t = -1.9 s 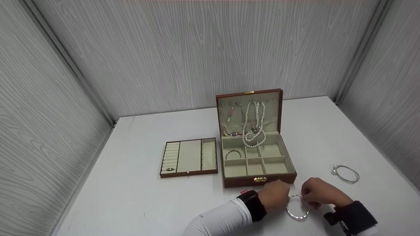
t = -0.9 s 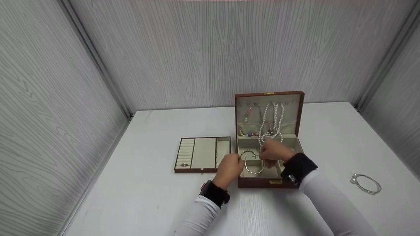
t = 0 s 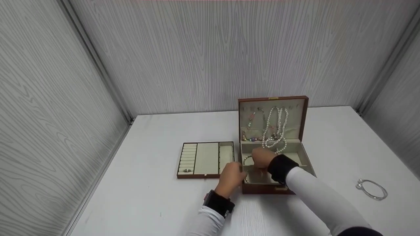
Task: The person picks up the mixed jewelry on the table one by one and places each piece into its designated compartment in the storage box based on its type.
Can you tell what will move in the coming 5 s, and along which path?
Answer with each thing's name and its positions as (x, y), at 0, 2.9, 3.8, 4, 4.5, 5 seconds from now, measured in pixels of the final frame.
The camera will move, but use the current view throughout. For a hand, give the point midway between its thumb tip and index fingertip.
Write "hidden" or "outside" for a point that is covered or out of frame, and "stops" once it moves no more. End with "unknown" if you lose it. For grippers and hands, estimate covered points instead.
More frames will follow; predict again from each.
silver bangle with charms: (373, 189) (362, 192) (312, 191) (298, 192) (285, 181) (296, 148)
left hand: (240, 171) (241, 168) (286, 186) (287, 185) (274, 173) (249, 159)
right hand: (257, 163) (371, 194) (319, 185) (305, 186) (290, 174) (302, 145)

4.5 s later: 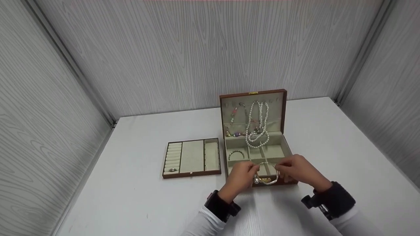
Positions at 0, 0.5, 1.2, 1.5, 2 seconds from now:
silver bangle with charms: (266, 174) (277, 141) (272, 150) (273, 151) hidden
left hand: (257, 166) (232, 154) (225, 168) (224, 168) unknown
right hand: (272, 166) (283, 137) (279, 141) (278, 143) unknown

